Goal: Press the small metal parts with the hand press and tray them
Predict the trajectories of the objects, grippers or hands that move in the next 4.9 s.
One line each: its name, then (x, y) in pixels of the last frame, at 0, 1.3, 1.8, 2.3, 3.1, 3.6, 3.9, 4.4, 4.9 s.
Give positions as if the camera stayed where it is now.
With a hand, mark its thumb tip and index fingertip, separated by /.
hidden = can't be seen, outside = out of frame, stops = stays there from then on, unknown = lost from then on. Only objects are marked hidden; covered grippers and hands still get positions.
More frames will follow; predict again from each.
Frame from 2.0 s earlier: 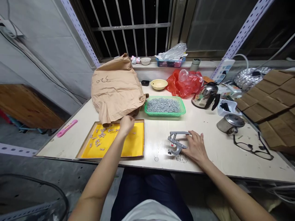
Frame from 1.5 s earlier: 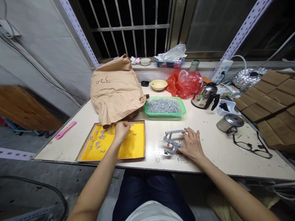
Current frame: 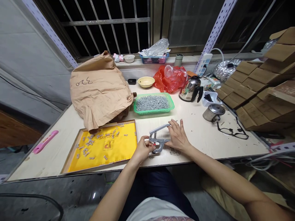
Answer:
grey metal hand press: (159, 141) (166, 136) (166, 137) (166, 138) (160, 139) (161, 138) (161, 140) (161, 137) (160, 138)
left hand: (158, 147)/(151, 138) (144, 103)/(142, 102) (132, 132)/(130, 135) (117, 129)/(114, 130) (156, 145)/(153, 146) (157, 146)/(154, 147) (158, 147)/(155, 148) (151, 141)/(152, 141) (160, 144)/(157, 147)
right hand: (162, 141)/(167, 129) (168, 136)/(174, 126) (168, 138)/(173, 128) (169, 140)/(173, 129) (162, 139)/(168, 124) (163, 140)/(170, 124) (162, 140)/(170, 125) (165, 137)/(168, 132) (163, 137)/(167, 127)

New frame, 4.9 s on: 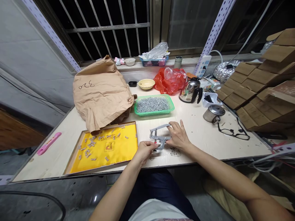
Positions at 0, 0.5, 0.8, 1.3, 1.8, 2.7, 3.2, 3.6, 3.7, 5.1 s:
grey metal hand press: (160, 139) (168, 135) (168, 137) (165, 138) (161, 139) (161, 140) (161, 141) (161, 141) (161, 141) (169, 129)
small metal part: (157, 144) (152, 106) hidden hidden hidden hidden hidden hidden hidden hidden
small metal part: hidden hidden hidden (122, 128) (155, 143) (155, 145) (156, 146) (156, 146) (156, 145) (162, 132)
left hand: (160, 145)/(157, 148) (155, 106)/(152, 108) (127, 123)/(128, 124) (125, 128)/(124, 131) (156, 142)/(150, 136) (156, 146)/(152, 135) (157, 147)/(153, 135) (157, 147)/(152, 135) (158, 147)/(152, 136) (163, 133)/(163, 134)
right hand: (164, 138)/(167, 128) (169, 137)/(175, 127) (170, 140)/(176, 130) (167, 140)/(172, 128) (163, 140)/(168, 127) (163, 142)/(169, 127) (163, 142)/(169, 127) (164, 141)/(169, 128) (165, 141)/(168, 130) (169, 131)/(177, 123)

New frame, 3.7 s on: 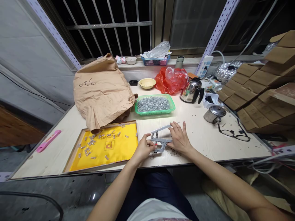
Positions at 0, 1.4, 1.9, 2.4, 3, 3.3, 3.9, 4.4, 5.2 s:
grey metal hand press: (161, 141) (169, 129) (171, 132) (167, 135) (162, 138) (162, 139) stops
small metal part: (156, 145) (162, 132) hidden hidden hidden hidden hidden hidden hidden
left hand: (158, 147)/(152, 135) (163, 133)/(163, 134) (153, 108)/(150, 107) (114, 131)/(112, 131) (157, 142)/(156, 145) (157, 145)/(157, 146) (158, 147)/(156, 150) (158, 148)/(156, 151) (158, 144)/(157, 148)
right hand: (165, 141)/(168, 130) (169, 131)/(177, 123) (170, 133)/(179, 126) (168, 137)/(175, 129) (164, 139)/(169, 127) (163, 141)/(169, 127) (163, 142)/(169, 128) (165, 141)/(168, 132) (166, 139)/(169, 132)

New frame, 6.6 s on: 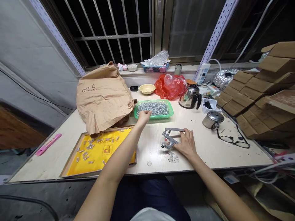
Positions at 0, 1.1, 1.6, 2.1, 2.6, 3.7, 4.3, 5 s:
grey metal hand press: (171, 140) (169, 144) (169, 143) (168, 144) (165, 142) (164, 141) (167, 138) (169, 142)
left hand: (154, 113)/(153, 116) (114, 140)/(114, 142) (124, 138)/(125, 139) (129, 133)/(130, 133) (160, 148)/(158, 149) (155, 143)/(157, 147) (158, 138)/(157, 140) (131, 129)/(133, 130)
right hand: (170, 142)/(179, 132) (169, 146)/(176, 136) (169, 146)/(176, 136) (168, 146)/(176, 135) (166, 141)/(173, 128) (169, 141)/(170, 138) (168, 139)/(175, 130) (170, 143)/(177, 134)

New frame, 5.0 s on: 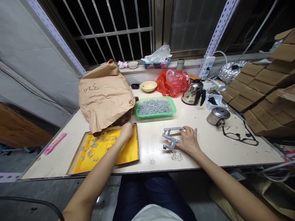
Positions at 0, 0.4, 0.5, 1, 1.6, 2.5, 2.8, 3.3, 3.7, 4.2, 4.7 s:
grey metal hand press: (171, 139) (172, 140) (171, 140) (166, 140) (168, 140) (166, 138) (165, 138) (170, 137) (170, 139) (169, 141) (169, 142)
small metal part: hidden hidden (140, 129) (160, 144) (162, 146) (159, 142) (160, 145) (155, 115) hidden hidden hidden
left hand: (133, 127)/(135, 129) (135, 127)/(137, 128) (141, 130)/(141, 129) (162, 144)/(155, 139) (164, 146)/(156, 138) (157, 138)/(157, 140) (164, 145)/(163, 147) (157, 115)/(156, 117) (120, 124)/(120, 126) (111, 158)/(106, 163) (117, 133)/(121, 131)
right hand: (173, 141)/(179, 131) (173, 141)/(180, 131) (172, 140)/(179, 129) (168, 139)/(175, 128) (169, 141)/(176, 128) (171, 138)/(174, 135) (168, 137)/(173, 131) (171, 137)/(178, 129) (170, 140)/(178, 131) stops

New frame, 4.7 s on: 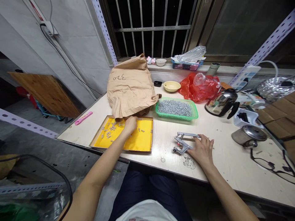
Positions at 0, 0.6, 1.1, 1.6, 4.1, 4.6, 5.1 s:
left hand: (135, 122)/(137, 121) (147, 123)/(146, 124) (118, 123)/(119, 123) (101, 138)/(103, 137) unknown

